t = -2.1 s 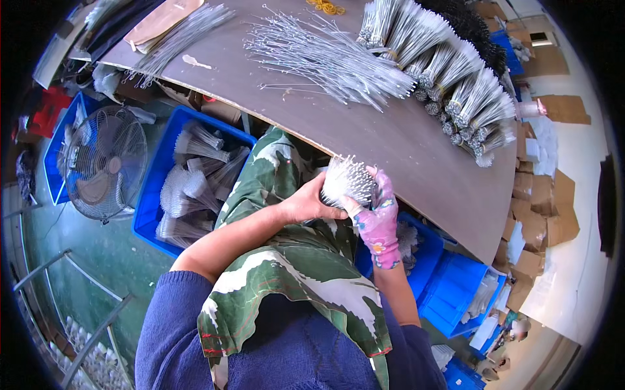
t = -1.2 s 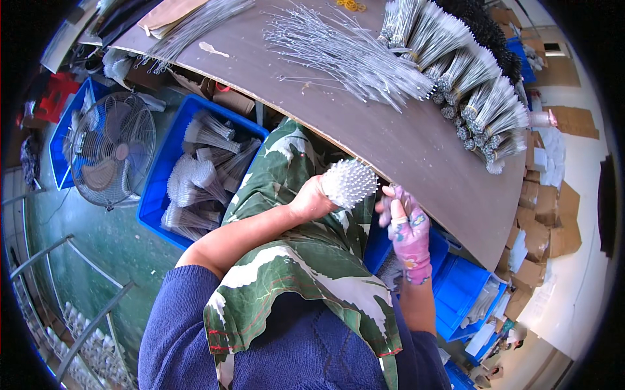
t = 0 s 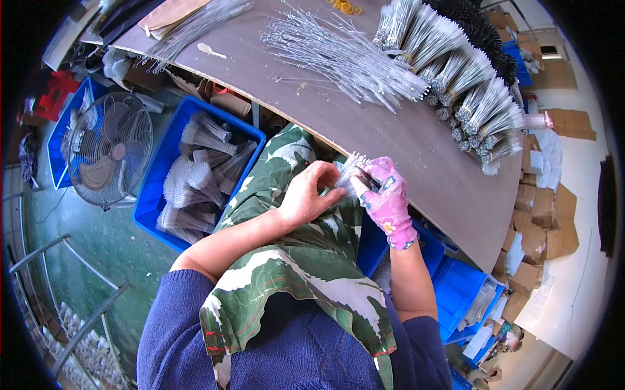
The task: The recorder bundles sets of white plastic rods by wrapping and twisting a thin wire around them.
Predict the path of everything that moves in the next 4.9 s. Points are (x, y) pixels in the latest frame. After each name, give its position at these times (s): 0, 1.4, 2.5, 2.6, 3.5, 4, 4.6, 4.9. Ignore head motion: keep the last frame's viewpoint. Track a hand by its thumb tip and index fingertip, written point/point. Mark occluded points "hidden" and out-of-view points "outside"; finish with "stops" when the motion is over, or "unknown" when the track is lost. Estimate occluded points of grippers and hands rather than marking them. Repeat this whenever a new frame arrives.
small thread snips: (367, 178) (364, 175) (361, 170) (361, 171) (382, 184) (379, 193) (389, 186) (391, 184)
left hand: (343, 192)/(338, 173) (341, 182)/(341, 174) (340, 182)/(340, 176) (340, 181)/(340, 176) (346, 209)/(335, 176) (341, 188)/(351, 175) (347, 198)/(356, 176) (349, 199)/(356, 173)
right hand: (358, 181)/(361, 171) (352, 176)/(356, 169) (351, 176)/(356, 168) (351, 176)/(356, 167) (367, 191)/(371, 172) (365, 198)/(371, 176) (381, 190)/(376, 172) (372, 190)/(375, 169)

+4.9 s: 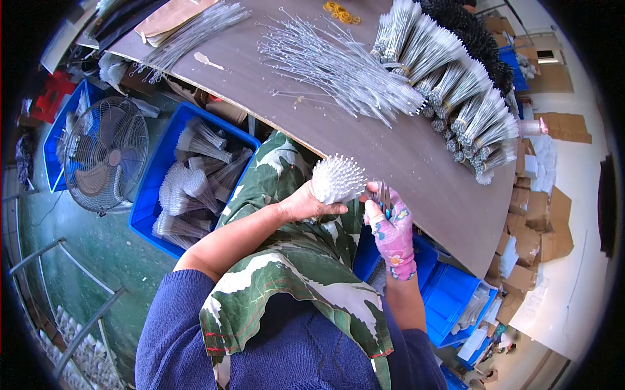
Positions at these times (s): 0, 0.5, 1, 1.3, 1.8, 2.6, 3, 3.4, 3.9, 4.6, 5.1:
bundle of white-tipped rods: (337, 182) (341, 182) (337, 186) (337, 192) (338, 193) (347, 207) (350, 201) (347, 205) (345, 205) (353, 206) (340, 206)
small thread snips: (385, 199) (384, 190) (379, 200) (375, 208) (376, 207) (390, 203) (392, 208) (388, 197) (391, 192) (393, 201) (369, 199)
left hand: (343, 212)/(350, 185) (348, 213)/(353, 190) (344, 215)/(354, 188) (340, 214)/(350, 192) (336, 208)/(343, 198) (342, 225)/(350, 200) (346, 222)/(352, 201) (341, 228)/(350, 212) (339, 223)/(349, 206) (342, 225)/(353, 210) (333, 222)/(342, 203)
right hand: (367, 204)/(369, 184) (363, 197)/(376, 171) (354, 209)/(367, 187) (351, 217)/(365, 192) (355, 216)/(365, 194) (374, 203)/(377, 192) (379, 204)/(381, 200) (373, 198)/(373, 191) (377, 199)/(372, 194) (377, 205)/(374, 201) (362, 203)/(364, 194)

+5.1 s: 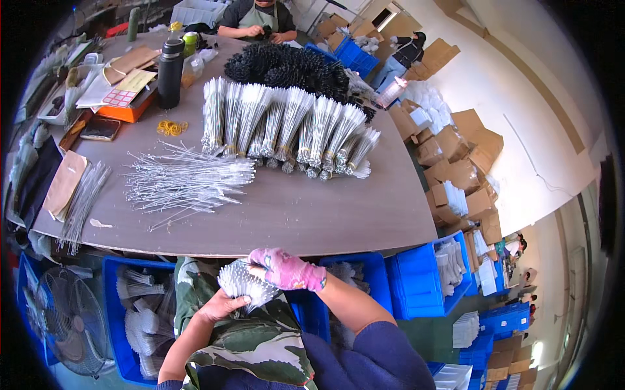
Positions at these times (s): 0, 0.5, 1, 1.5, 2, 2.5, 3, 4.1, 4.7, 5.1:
bundle of white-tipped rods: (245, 284) (239, 280) (238, 282) (237, 280) (228, 274) (228, 273) (232, 275) (233, 289) stops
small thread snips: (258, 266) (333, 192) (264, 175) (242, 179) (245, 205) (248, 232) (264, 266) (263, 287) (269, 282) (273, 283)
single thin white-tipped rod: hidden (271, 216) (212, 199) hidden hidden hidden hidden hidden hidden hidden
left hand: (249, 298)/(251, 279) (245, 295)/(244, 280) (246, 305)/(244, 276) (248, 301)/(244, 276) (241, 290)/(234, 267) (244, 289)/(231, 263) (248, 293)/(239, 266) (243, 290)/(241, 278) (244, 287)/(243, 280) (243, 290)/(240, 275)
right hand: (253, 272)/(253, 265) (326, 180)/(325, 184) (253, 178)/(250, 176) (231, 185)/(231, 175) (208, 175)/(214, 162) (238, 239)/(234, 235) (249, 286)/(244, 256) (255, 297)/(245, 275) (257, 291)/(254, 273) (260, 289)/(261, 279)

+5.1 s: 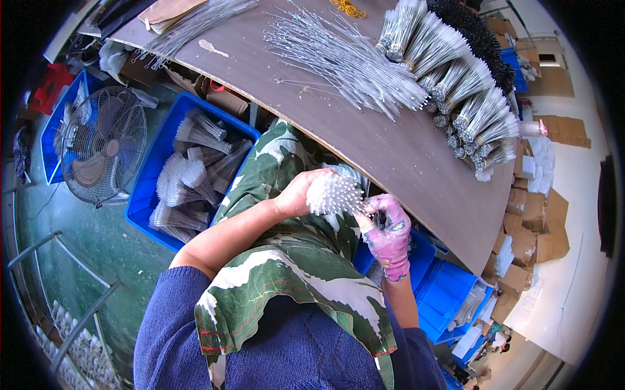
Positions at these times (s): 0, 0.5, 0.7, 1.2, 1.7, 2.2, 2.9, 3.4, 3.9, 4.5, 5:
bundle of white-tipped rods: (334, 196) (358, 182) (360, 196) (341, 242) (339, 239) (336, 239) (338, 235) (337, 234) (333, 245) (334, 241) (336, 240)
small thread snips: (379, 218) (408, 200) (429, 199) (367, 214) (368, 222) (369, 222) (369, 214) (369, 214) (360, 234) stops
left hand: (333, 202)/(341, 185) (354, 199)/(363, 176) (351, 196)/(359, 182) (323, 253)/(340, 235) (317, 256)/(340, 221) (336, 214)/(348, 212) (342, 211)/(346, 204) (335, 201)/(333, 197) (325, 231)/(329, 227) (329, 226)/(334, 217) (330, 219)/(334, 213)
right hand: (359, 214)/(371, 207) (382, 203)/(394, 184) (407, 196)/(411, 184) (353, 218)/(350, 215) (352, 227)/(353, 222) (353, 221)/(355, 215) (353, 211)/(356, 208) (352, 212)/(357, 207) (341, 243)/(349, 229) (342, 228)/(350, 222) (340, 229)/(349, 216)

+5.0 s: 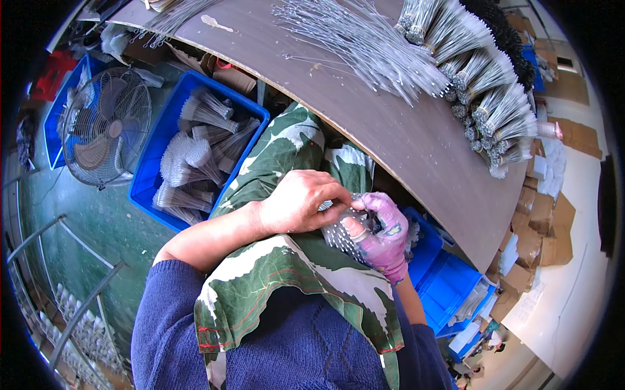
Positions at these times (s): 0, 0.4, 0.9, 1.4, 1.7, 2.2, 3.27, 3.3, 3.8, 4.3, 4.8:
bundle of white-tipped rods: (345, 230) (347, 224) (353, 214) (354, 207) (356, 207) (358, 196) (358, 200) (358, 200) (357, 203) (357, 204) (362, 201)
small thread snips: (372, 220) (378, 210) (382, 200) (383, 193) (384, 193) (390, 186) (384, 181) (384, 182) (387, 190) (387, 189) (392, 189)
left hand: (339, 207)/(344, 201) (337, 202)/(340, 192) (353, 189)/(361, 183) (353, 179)/(358, 176) (355, 181)/(357, 176) (343, 168)/(341, 166) (351, 172)/(352, 167) (350, 167)/(351, 162) (348, 185)/(349, 181) (351, 189)/(353, 182) (353, 187)/(356, 182)
right hand: (349, 218)/(360, 205) (358, 209)/(364, 202) (367, 196)/(370, 186) (366, 191)/(368, 181) (366, 189)/(370, 179) (370, 180)/(373, 177) (364, 178)/(368, 176) (364, 179)/(368, 178) (364, 193)/(372, 183) (366, 185)/(371, 182) (372, 187)/(379, 182)

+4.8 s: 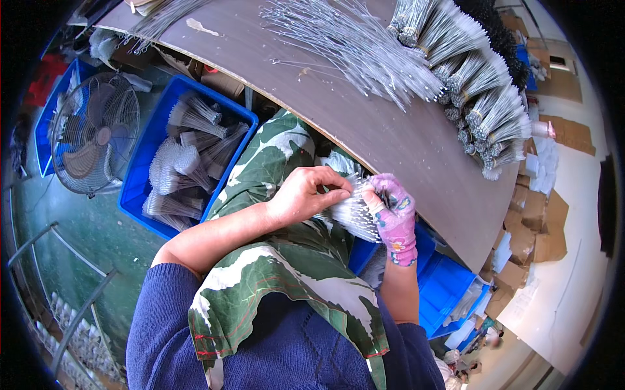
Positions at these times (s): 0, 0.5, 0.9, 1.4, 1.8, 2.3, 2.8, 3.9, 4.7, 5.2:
bundle of white-tipped rods: (353, 211) (354, 211) (352, 211) (352, 210) (347, 210) (351, 210) (349, 213) (374, 171) (361, 170) (363, 167)
small thread snips: (384, 197) (384, 195) (381, 191) (381, 192) (377, 194) (377, 191) (377, 200) (437, 185) (410, 170) (409, 186)
left hand: (344, 196)/(347, 190) (349, 194)/(354, 186) (348, 193)/(350, 186) (346, 189)/(345, 183) (341, 174)/(339, 171) (344, 191)/(347, 185) (337, 188)/(336, 182) (370, 209)/(359, 184) (356, 173)/(357, 190) (359, 199)/(357, 185)
right hand: (364, 195)/(370, 190) (362, 193)/(369, 189) (358, 191)/(366, 186) (359, 191)/(365, 185) (357, 194)/(362, 189) (358, 192)/(363, 186) (357, 201)/(360, 195) (413, 171)/(425, 160) (395, 168)/(400, 155) (391, 179)/(410, 158)

